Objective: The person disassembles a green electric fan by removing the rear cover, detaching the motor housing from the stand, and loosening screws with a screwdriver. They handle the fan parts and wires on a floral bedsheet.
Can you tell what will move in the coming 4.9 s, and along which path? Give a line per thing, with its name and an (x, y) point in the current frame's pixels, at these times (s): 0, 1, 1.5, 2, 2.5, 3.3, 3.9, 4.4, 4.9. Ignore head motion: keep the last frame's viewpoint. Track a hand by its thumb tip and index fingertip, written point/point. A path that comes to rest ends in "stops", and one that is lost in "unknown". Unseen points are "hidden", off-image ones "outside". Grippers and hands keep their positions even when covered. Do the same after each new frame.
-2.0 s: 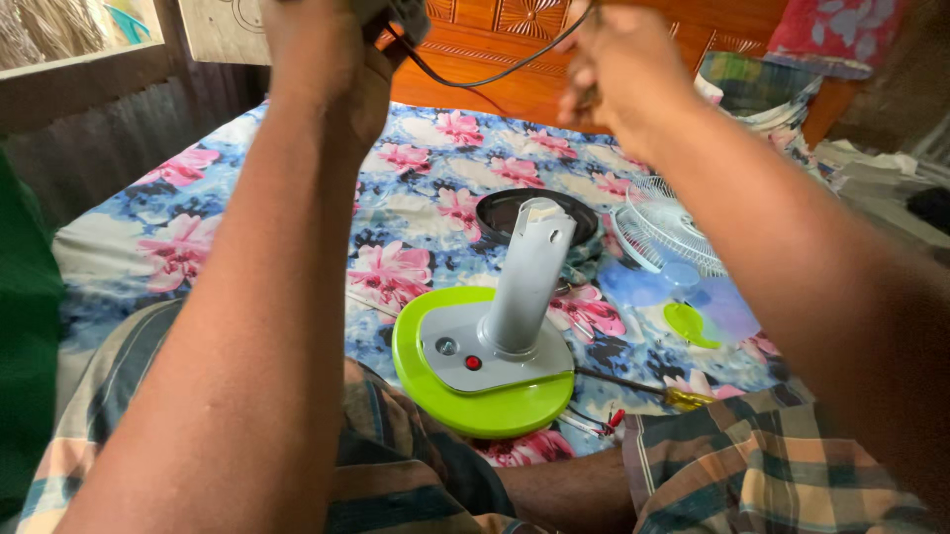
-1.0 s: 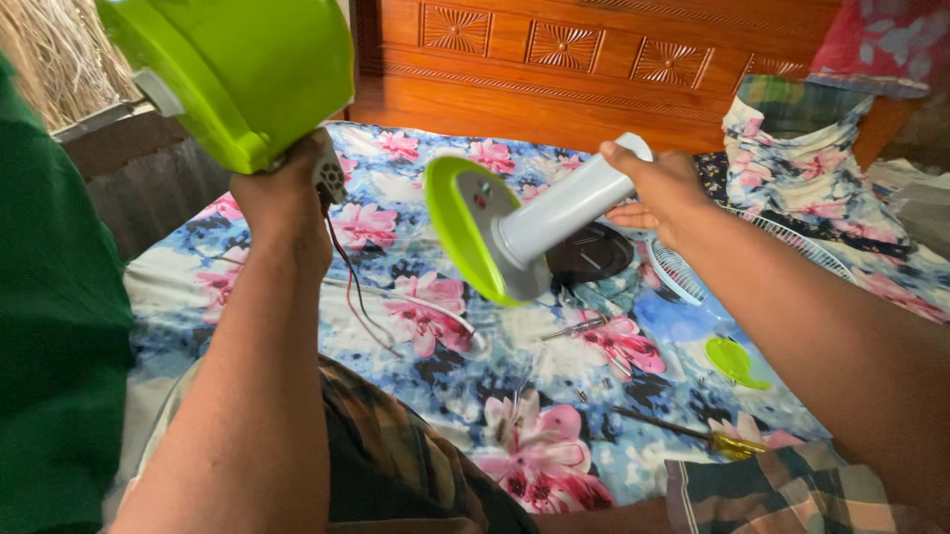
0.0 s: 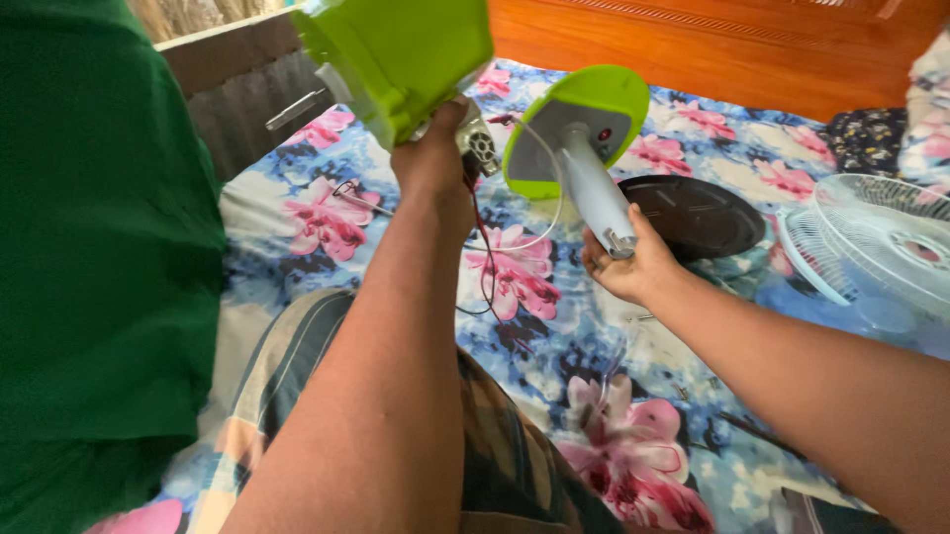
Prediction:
green fan motor housing: (401, 56) hidden hidden (920, 286) (848, 262) outside stops
green fan base with grey stand: (576, 136) (598, 164) (598, 164) (612, 158) (584, 135) (727, 184) (700, 219) (603, 211) (592, 241)
left hand: (455, 97)/(431, 94) (730, 235)/(725, 232) (788, 317)/(755, 313) (630, 267)/(611, 266) (614, 227)/(541, 229) (584, 275)/(595, 205) (563, 174)/(580, 191) (564, 194)/(549, 170) (547, 223)/(542, 197)
right hand: (635, 205)/(605, 221) (744, 251)/(727, 237) (923, 265)/(818, 262) (886, 261)/(818, 279) (823, 255)/(772, 317) (851, 233)/(767, 254) (731, 308)/(720, 302) (745, 351)/(745, 355) (693, 307)/(672, 285)

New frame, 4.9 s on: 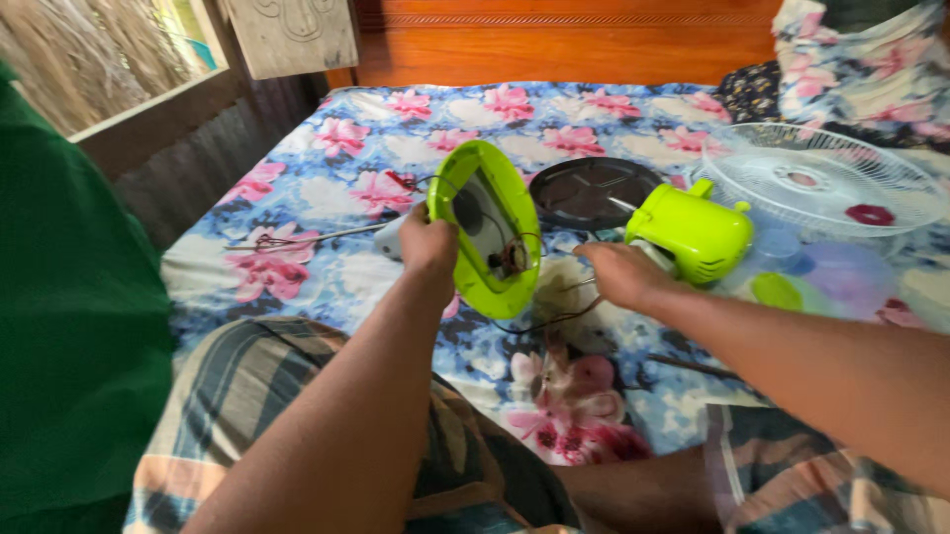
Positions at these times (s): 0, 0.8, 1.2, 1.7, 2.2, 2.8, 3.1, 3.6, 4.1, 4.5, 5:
green fan base with grey stand: (484, 228) (529, 230) (535, 233) (536, 234) (551, 236) (547, 242) (546, 241) (547, 243) (551, 245) (558, 243) (562, 246)
small silver screwdriver: (589, 267) (589, 253) (566, 242) (577, 213) (609, 183) (606, 190) (590, 195) (590, 197) (607, 204) (606, 198) (617, 204)
left hand: (449, 222)/(442, 199) (497, 225)/(498, 186) (502, 235)/(500, 191) (500, 231)/(498, 196) (529, 215)/(525, 152) (532, 185)/(505, 170) (517, 190)/(494, 133) (527, 184)/(515, 165) (531, 187)/(528, 171) (538, 193)/(542, 176) (547, 191)/(552, 178)
right hand: (600, 270)/(580, 255) (592, 274)/(576, 254) (574, 262)/(559, 234) (595, 231)/(585, 215) (630, 198)/(616, 184) (629, 200)/(608, 188) (617, 199)/(594, 194) (611, 205)/(591, 197) (625, 192)/(583, 214) (626, 207)/(605, 204) (636, 203)/(598, 208)

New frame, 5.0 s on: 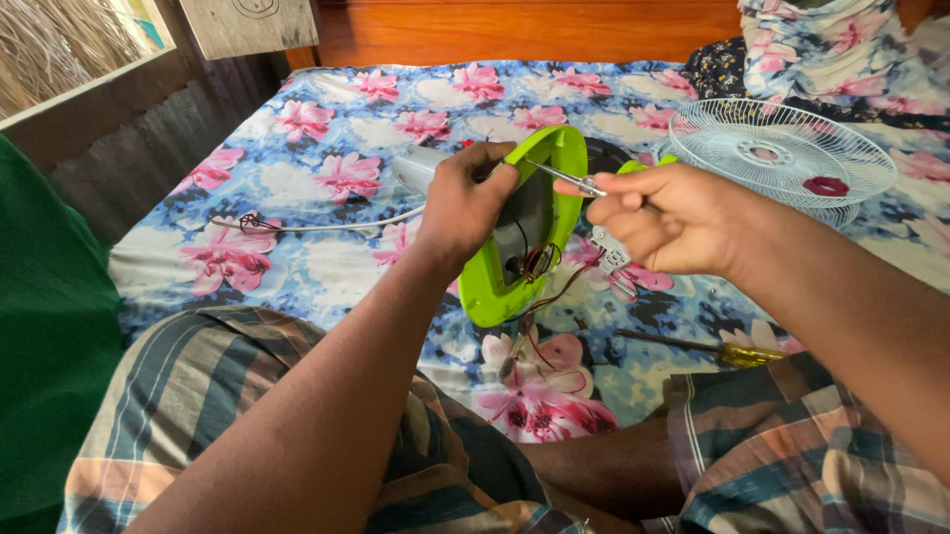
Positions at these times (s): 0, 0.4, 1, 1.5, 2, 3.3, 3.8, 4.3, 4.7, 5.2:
green fan base with grey stand: (522, 225) (523, 228) (526, 226) (520, 225) (523, 225) (524, 225) (525, 226) (523, 224) (541, 232) (545, 231)
small silver screwdriver: (579, 182) (578, 188) (586, 184) (607, 182) (582, 172) (589, 179) (590, 187) (593, 185) (594, 184) (601, 179)
left hand: (508, 170)/(513, 156) (512, 170)/(520, 157) (518, 170)/(528, 157) (511, 170)/(519, 158) (510, 168)/(511, 154) (514, 169)/(514, 152) (516, 170)/(515, 154) (512, 168)/(511, 153) (553, 180)/(541, 160) (555, 180)/(545, 159)
right hand: (597, 180)/(561, 187) (588, 190)/(561, 196) (612, 176)/(564, 185) (620, 166)/(595, 179) (604, 177)/(597, 173) (611, 194)/(621, 174) (601, 211)/(614, 193) (597, 195)/(596, 195) (573, 167)/(566, 176) (580, 173)/(576, 175)

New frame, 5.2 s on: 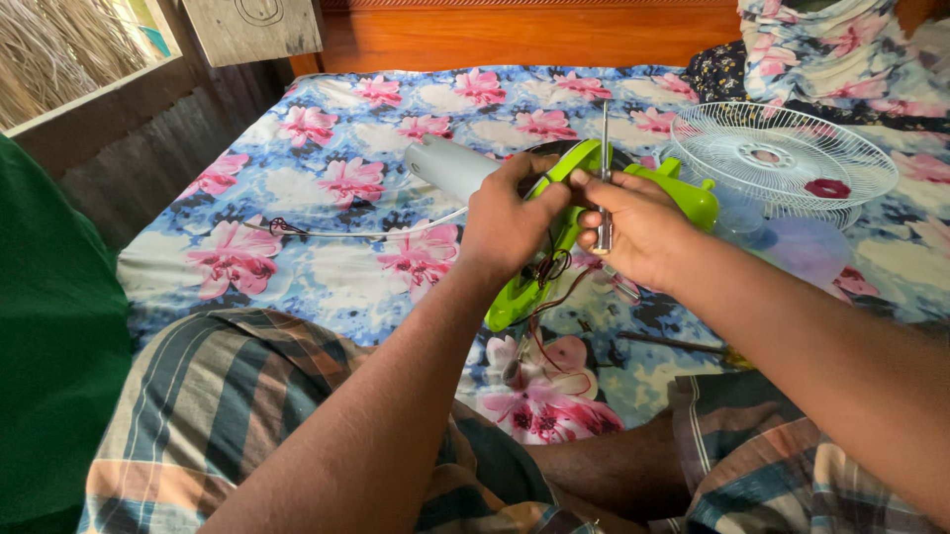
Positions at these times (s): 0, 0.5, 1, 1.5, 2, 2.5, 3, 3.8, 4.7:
green fan base with grey stand: (549, 237) (506, 230) (505, 225) (507, 226) (509, 227) (511, 227) (523, 225) stops
small silver screwdriver: (604, 185) (580, 283) (567, 269) (532, 245) (542, 249) (554, 262) (554, 248) stops
left hand: (560, 187)/(550, 166) (475, 174)/(468, 153) (466, 196)/(447, 168) (470, 194)/(453, 167) (474, 193)/(457, 166) (477, 195)/(462, 166) (491, 194)/(480, 164) (503, 190)/(489, 163) (501, 190)/(487, 164)
right hand: (583, 180)/(579, 182) (584, 314)/(582, 309) (563, 278)/(550, 271) (545, 255)/(531, 252) (548, 246)/(535, 253) (550, 250)/(525, 264) (558, 239)/(527, 259) (563, 260)/(569, 247) (564, 270)/(575, 242)

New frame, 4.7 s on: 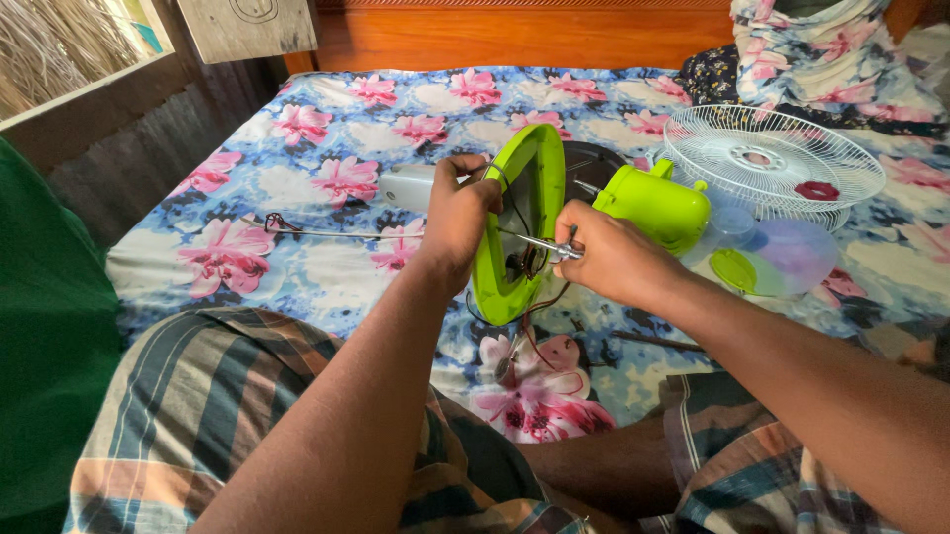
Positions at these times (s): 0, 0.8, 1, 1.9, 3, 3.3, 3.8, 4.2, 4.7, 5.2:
green fan base with grey stand: (520, 224) (511, 225) (512, 225) (486, 230) (481, 234) (478, 241) (469, 243) (472, 245) (476, 242) (483, 241)
small silver screwdriver: (552, 246) (618, 316) (668, 351) (579, 316) (598, 276) (515, 306) (548, 295) (576, 285) (524, 302) (544, 311)
left hand: (496, 189)/(481, 163) (482, 190)/(468, 167) (483, 190)/(468, 167) (443, 171)/(411, 162) (436, 189)/(422, 166) (422, 161)/(429, 180) (419, 160)/(409, 185) (424, 172)/(409, 184) (437, 179)/(414, 185) (446, 177)/(426, 182)
right hand: (557, 270)/(569, 242) (611, 336)/(587, 319) (615, 357)/(577, 348) (582, 343)/(580, 333) (583, 308)/(582, 309) (522, 350)/(518, 342) (470, 391)/(462, 372) (567, 295)/(546, 276) (535, 310)/(528, 306) (540, 300)/(536, 310)

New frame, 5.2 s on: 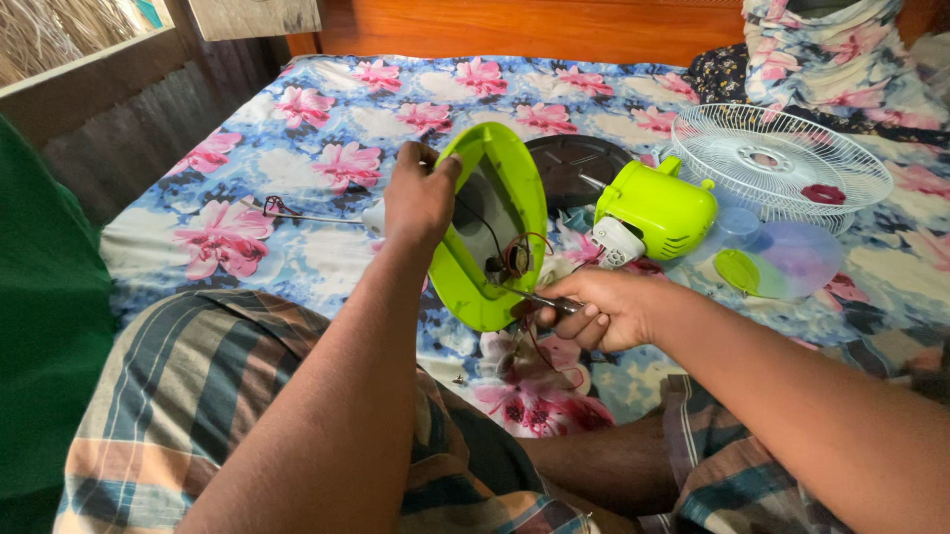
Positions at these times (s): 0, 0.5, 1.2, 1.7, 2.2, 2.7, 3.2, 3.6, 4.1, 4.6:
small silver screwdriver: (546, 301) (525, 289) (524, 287) (524, 291) (510, 354) (482, 372) (479, 374) (520, 391) (576, 414) (604, 280)
left hand: (453, 160)/(432, 164) (479, 156)/(454, 159) (492, 155)/(464, 155) (494, 154)/(466, 154) (478, 156)/(453, 158) (476, 153)/(449, 153) (468, 156)/(453, 142) (469, 156)/(453, 142) (468, 160)/(456, 145) (446, 174)/(445, 136)
right hand: (544, 290)/(539, 300) (540, 299)/(551, 294) (541, 301)/(546, 292) (530, 304)/(536, 293) (503, 337)/(495, 342) (487, 379)/(459, 369) (493, 376)/(464, 364) (492, 378)/(469, 373) (473, 364)/(476, 368) (587, 249)/(582, 259)

